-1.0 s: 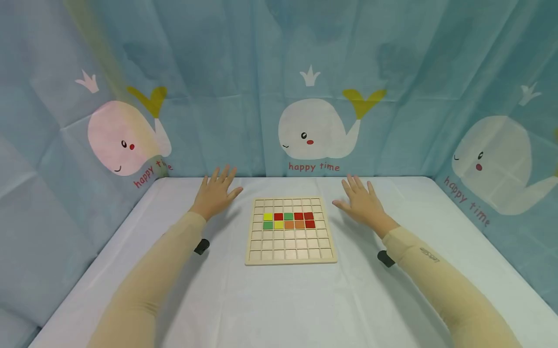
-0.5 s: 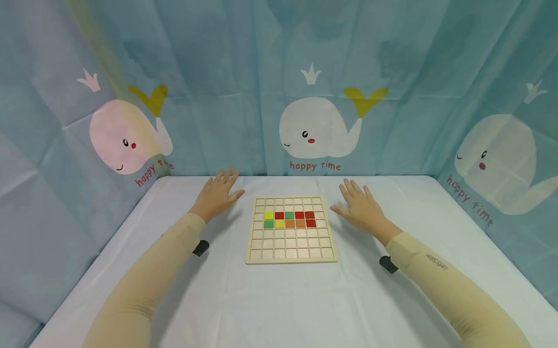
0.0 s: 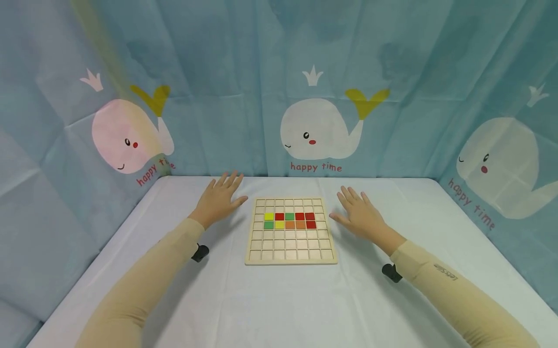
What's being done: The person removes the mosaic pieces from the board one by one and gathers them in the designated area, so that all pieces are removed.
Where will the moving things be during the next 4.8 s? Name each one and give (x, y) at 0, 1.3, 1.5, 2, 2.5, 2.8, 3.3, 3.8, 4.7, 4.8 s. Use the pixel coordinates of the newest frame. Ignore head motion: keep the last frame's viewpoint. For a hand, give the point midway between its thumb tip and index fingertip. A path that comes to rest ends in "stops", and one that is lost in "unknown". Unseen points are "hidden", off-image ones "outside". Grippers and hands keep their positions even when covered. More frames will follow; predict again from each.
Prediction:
right hand: (330, 205) (318, 210) (317, 208) (315, 208) (314, 210) (313, 212) (311, 212) stops

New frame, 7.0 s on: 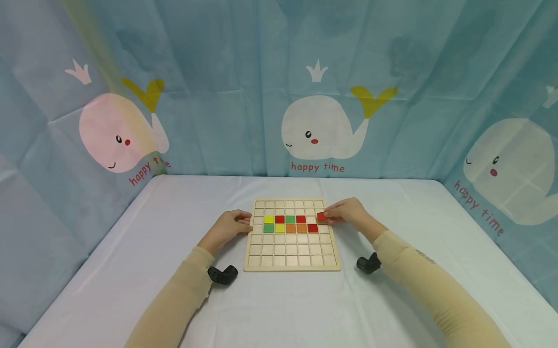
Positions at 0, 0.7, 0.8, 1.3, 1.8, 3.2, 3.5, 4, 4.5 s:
red square mosaic tile: (322, 217) (328, 217) (330, 216) (335, 215) (340, 216) (347, 216) stops
right hand: (320, 213) (327, 213) (328, 213) (333, 213) (339, 213) (347, 214) stops

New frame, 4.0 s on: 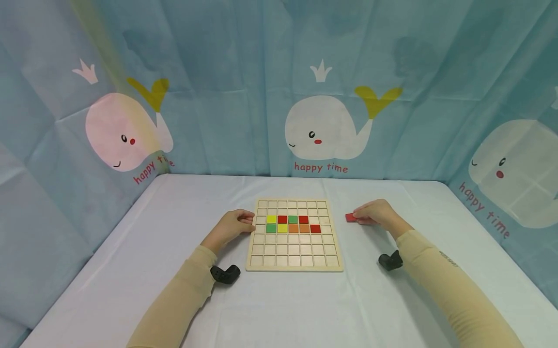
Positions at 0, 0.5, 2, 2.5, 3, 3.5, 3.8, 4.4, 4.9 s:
right hand: (350, 215) (351, 215) (333, 207) (323, 207) (315, 207) (309, 208) (306, 211) (303, 216) (301, 217)

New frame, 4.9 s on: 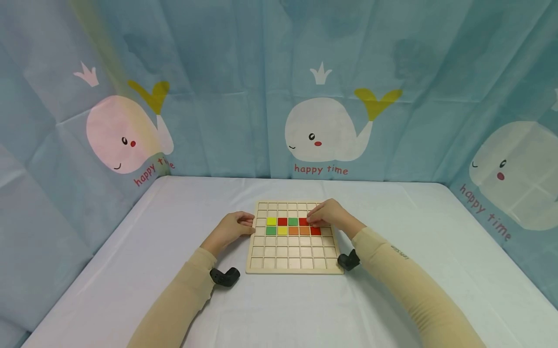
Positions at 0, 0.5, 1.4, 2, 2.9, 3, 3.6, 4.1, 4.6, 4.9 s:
red square mosaic tile: (303, 221) (303, 221) (304, 221) (303, 221) (306, 221) (308, 221) (320, 219) (328, 220) (338, 220) (345, 219)
right hand: (301, 219) (301, 220) (301, 219) (301, 218) (303, 217) (305, 217) (318, 215) (325, 217) (335, 216) (342, 216)

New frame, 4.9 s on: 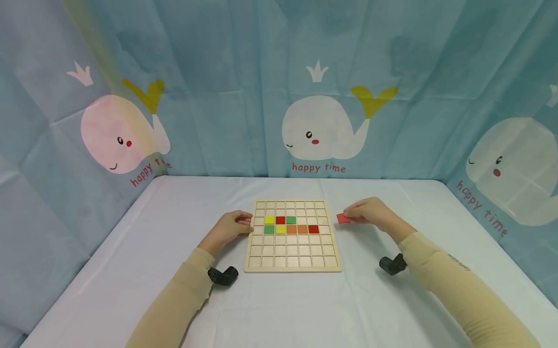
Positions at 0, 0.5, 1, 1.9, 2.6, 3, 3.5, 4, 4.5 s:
red square mosaic tile: (343, 217) (349, 217) (360, 216) stops
right hand: (339, 214) (348, 213) (358, 211) (363, 212) (363, 213) (363, 214) (362, 215) (364, 215) (360, 206)

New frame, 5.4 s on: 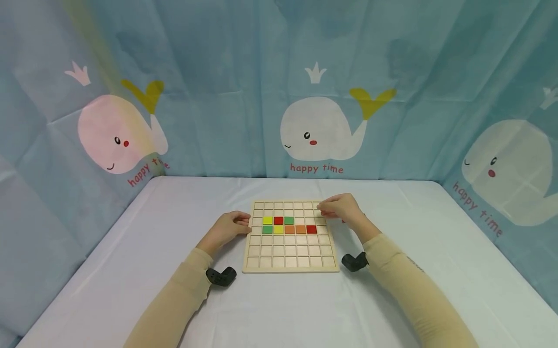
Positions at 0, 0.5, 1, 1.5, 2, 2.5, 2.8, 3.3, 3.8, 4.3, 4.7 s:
right hand: (314, 208) (297, 210) (291, 213) (288, 216) (287, 217) (287, 218) (286, 217) (285, 215) (286, 215) (287, 212) (290, 211)

